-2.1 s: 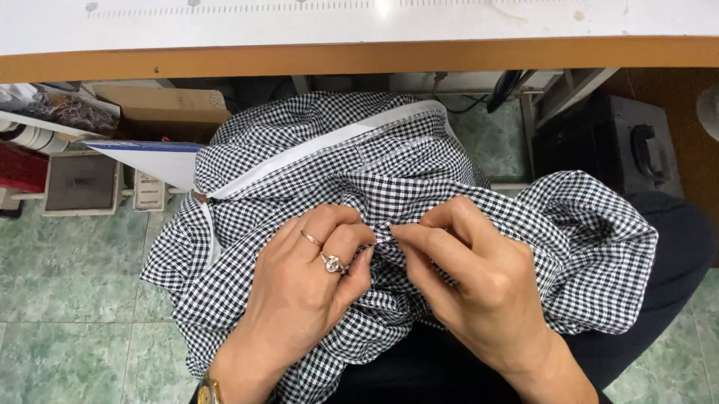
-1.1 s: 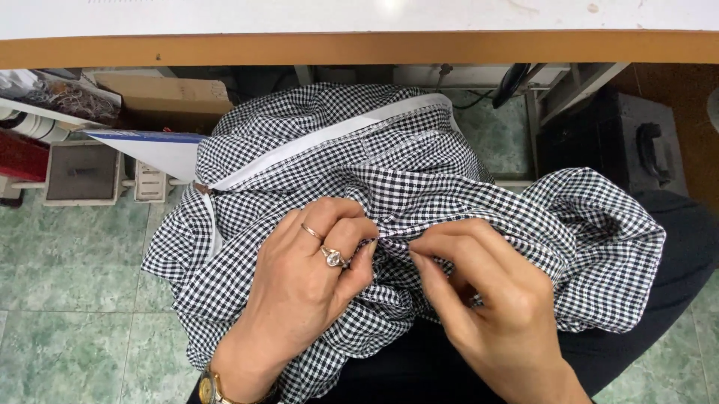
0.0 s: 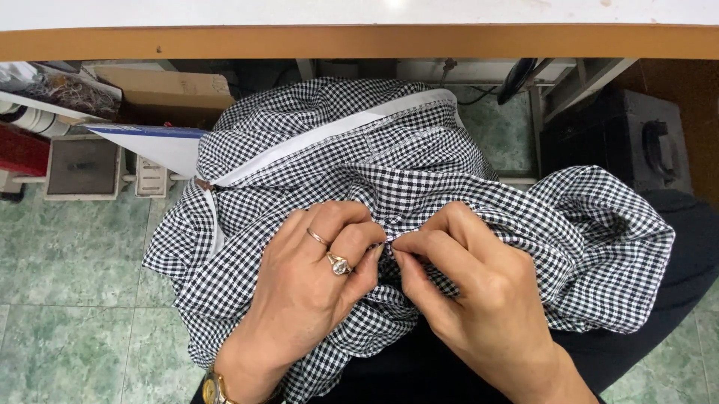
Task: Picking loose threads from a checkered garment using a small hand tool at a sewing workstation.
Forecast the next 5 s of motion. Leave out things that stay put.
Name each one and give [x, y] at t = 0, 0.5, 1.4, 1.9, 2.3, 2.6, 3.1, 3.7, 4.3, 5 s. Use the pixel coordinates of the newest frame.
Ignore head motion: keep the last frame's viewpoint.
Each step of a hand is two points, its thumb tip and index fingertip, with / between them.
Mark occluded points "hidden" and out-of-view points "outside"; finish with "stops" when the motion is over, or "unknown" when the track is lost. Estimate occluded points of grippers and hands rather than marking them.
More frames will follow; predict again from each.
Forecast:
right hand: [401, 250]/[402, 244] [448, 233]/[447, 239] [494, 250]/[467, 255] [411, 270]/[419, 257] [424, 249]/[432, 247] [422, 250]/[433, 255] [422, 245]/[440, 257] [427, 237]/[428, 234] [406, 260]/[406, 225] [420, 252]/[434, 248]

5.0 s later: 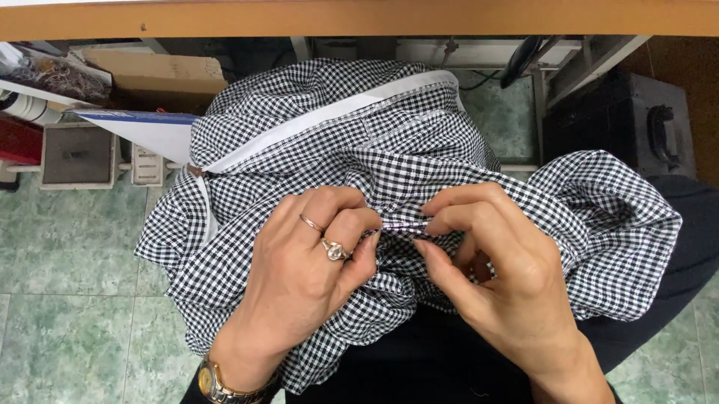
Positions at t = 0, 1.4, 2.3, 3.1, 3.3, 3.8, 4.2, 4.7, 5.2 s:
black-and-white checkered garment: [383, 201] [383, 201] [382, 201] [384, 205] [387, 207] [404, 199] [413, 215] stops
left hand: [377, 230]/[373, 222] [381, 231]/[376, 224] [380, 234]/[377, 226] [366, 259]/[339, 232] [369, 270]/[341, 252] [419, 261]/[427, 222] [425, 269]/[420, 247] [424, 261]/[409, 251] [406, 257]/[409, 260]
right hand: [419, 241]/[434, 237] [424, 232]/[427, 244] [396, 242]/[394, 223] [404, 234]/[400, 228] [410, 236]/[406, 230] [429, 245]/[426, 242] [430, 257]/[428, 249] [437, 258]/[435, 256] [454, 254]/[453, 250]

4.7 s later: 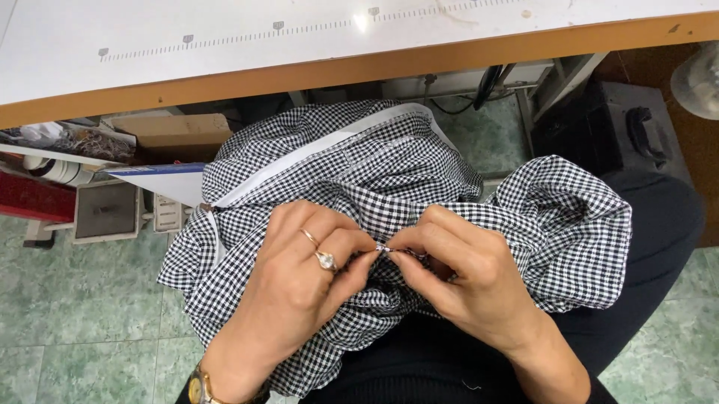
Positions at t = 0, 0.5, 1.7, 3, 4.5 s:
left hand: [379, 255]/[367, 249] [367, 254]/[368, 256] [339, 228]/[335, 221] [267, 275]/[266, 265] [296, 244]/[293, 237]
right hand: [392, 253]/[391, 252] [407, 249]/[406, 246] [503, 221]/[495, 221] [491, 232]/[475, 188] [580, 191]/[582, 199]

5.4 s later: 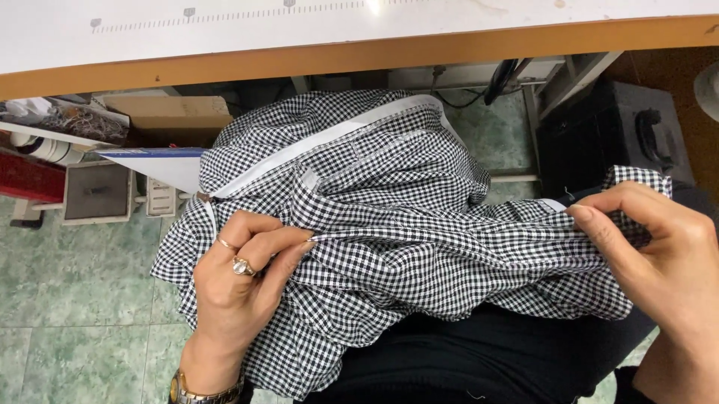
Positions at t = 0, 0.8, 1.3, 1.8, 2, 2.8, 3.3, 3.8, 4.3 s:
right hand: [578, 207]/[581, 216] [426, 227]/[420, 226] [445, 202]/[449, 206] [439, 242]/[435, 241] [428, 253]/[426, 248] [378, 275]/[382, 262] [390, 277]/[394, 251] [422, 254]/[424, 255] [452, 262]/[447, 240]

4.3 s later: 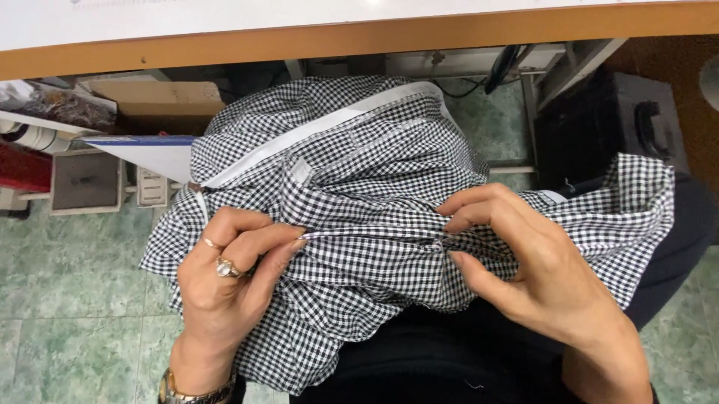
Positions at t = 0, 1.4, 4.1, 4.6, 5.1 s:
black-and-white checkered garment: [366, 219] [371, 219] [439, 199] [440, 222] [441, 236]
right hand: [455, 256]/[450, 233] [481, 239]/[465, 226] outside unknown

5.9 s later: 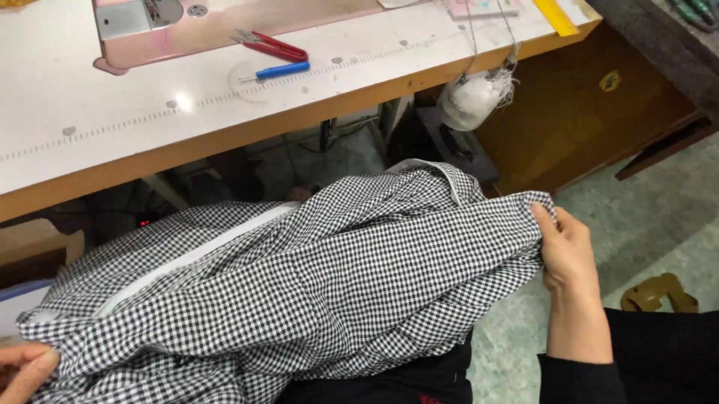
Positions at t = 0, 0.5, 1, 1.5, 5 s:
black-and-white checkered garment: [303, 286] [293, 302] [305, 294] [304, 300] [319, 288]
left hand: [55, 358]/[54, 349] outside [147, 347]/[150, 348] [147, 349]/[149, 357] [128, 360]/[133, 354]

